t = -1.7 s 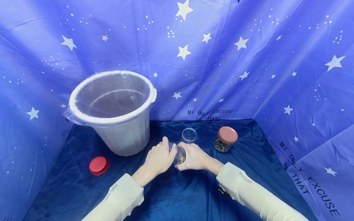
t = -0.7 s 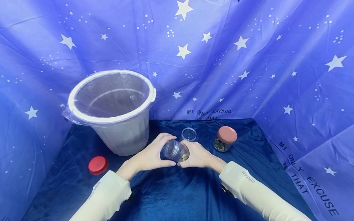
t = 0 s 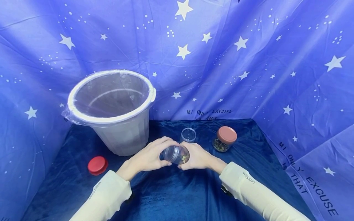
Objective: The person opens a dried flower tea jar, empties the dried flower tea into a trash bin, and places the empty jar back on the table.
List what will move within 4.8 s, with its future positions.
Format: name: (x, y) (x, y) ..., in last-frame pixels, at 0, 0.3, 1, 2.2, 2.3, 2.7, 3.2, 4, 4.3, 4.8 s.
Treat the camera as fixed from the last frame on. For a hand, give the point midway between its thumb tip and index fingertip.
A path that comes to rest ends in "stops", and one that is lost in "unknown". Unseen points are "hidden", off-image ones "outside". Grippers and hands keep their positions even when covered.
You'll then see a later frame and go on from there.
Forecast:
left hand: (179, 155) (180, 156) (180, 154) (180, 157) (180, 157) (180, 157) (180, 155) (179, 148) (184, 148) (182, 156)

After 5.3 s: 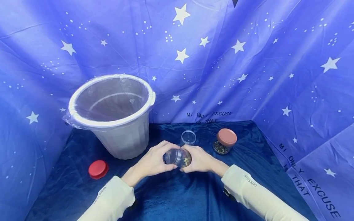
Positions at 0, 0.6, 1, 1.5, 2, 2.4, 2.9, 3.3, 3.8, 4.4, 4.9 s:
clear jar of dried flower tea: (184, 158) (184, 157) (184, 155) (185, 152) stops
clear plastic jar lid: (173, 157) (171, 155) (172, 153) (167, 145) (161, 143) (156, 145) (150, 149) (143, 152) (134, 158) (126, 164) (121, 166)
left hand: (182, 159) (182, 154) (182, 152) (178, 144) (172, 141) (167, 144) (159, 149) (152, 152) (142, 159) (133, 166) (128, 168)
right hand: (185, 163) (184, 162) (184, 160) (188, 157) (189, 157) stops

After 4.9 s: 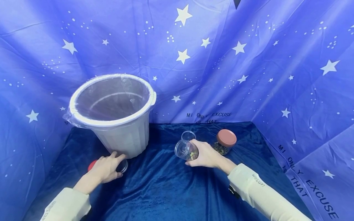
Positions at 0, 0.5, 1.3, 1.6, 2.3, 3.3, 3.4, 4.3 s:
left hand: (128, 168) (126, 171) (125, 173) stops

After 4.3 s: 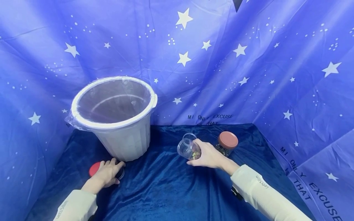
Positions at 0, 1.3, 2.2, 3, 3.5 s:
left hand: (126, 176) (118, 165) (86, 137) (61, 111) (64, 93)

